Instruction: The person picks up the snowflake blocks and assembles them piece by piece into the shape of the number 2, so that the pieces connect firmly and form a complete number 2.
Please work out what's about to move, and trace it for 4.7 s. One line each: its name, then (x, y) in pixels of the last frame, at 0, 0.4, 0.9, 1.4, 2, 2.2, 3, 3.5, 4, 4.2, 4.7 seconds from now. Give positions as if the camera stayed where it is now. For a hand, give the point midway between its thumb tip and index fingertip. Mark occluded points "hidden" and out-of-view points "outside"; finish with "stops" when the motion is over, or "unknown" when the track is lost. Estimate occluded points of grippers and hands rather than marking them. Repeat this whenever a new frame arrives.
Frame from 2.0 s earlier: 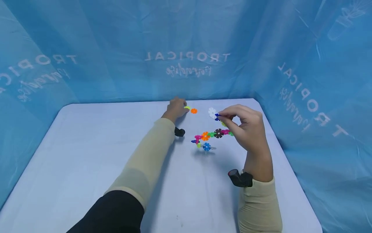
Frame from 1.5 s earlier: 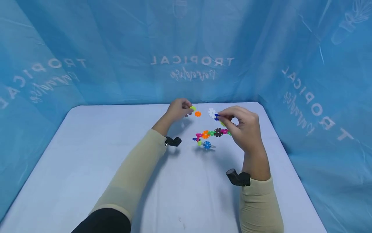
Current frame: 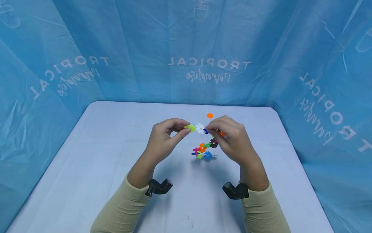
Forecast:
multicolored snowflake block chain: (212, 143) (212, 144) (208, 145) (208, 148) (207, 149) (207, 149) (204, 149) (206, 146) (219, 142) stops
yellow-green snowflake block: (190, 129) (190, 128) (189, 129) (191, 131) (192, 132) (193, 132) (193, 134) (195, 129) (208, 123) (209, 123) (208, 126)
left hand: (186, 128) (186, 129) (185, 130) (187, 131) (187, 132) (188, 133) (187, 134) (192, 132) (194, 127) (200, 127) (212, 122)
right hand: (202, 131) (202, 133) (197, 132) (195, 135) (193, 138) (193, 137) (190, 138) (195, 133) (208, 127) (209, 127) (208, 130)

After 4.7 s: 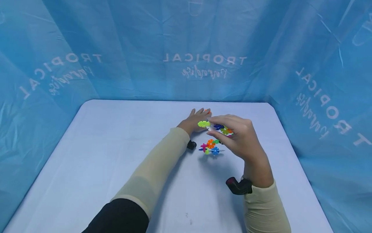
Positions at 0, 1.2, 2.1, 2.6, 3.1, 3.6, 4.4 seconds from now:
multicolored snowflake block chain: (217, 141) (212, 144) (206, 144) (202, 144) (198, 148) (197, 150) (195, 150)
yellow-green snowflake block: (203, 124) (198, 126) (194, 126) (191, 129) (188, 131) (185, 135) (184, 132)
orange snowflake block: (208, 112) (203, 119) (175, 128) (175, 129) (172, 131) stops
left hand: (208, 119) (201, 121) (174, 123) (175, 126) (175, 127) (174, 131) (175, 127)
right hand: (204, 128) (199, 130) (193, 130) (190, 134) (185, 137) (182, 137) (182, 134)

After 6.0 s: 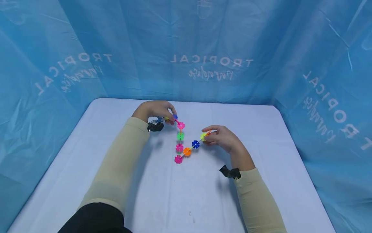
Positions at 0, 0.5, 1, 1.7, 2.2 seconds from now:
yellow-green snowflake block: (203, 137) (202, 152) (204, 154) stops
orange snowflake block: (208, 133) (207, 152) (209, 154) stops
left hand: (172, 119) (184, 119) (184, 113) (167, 118) (176, 152)
right hand: (199, 133) (201, 150) (204, 153) stops

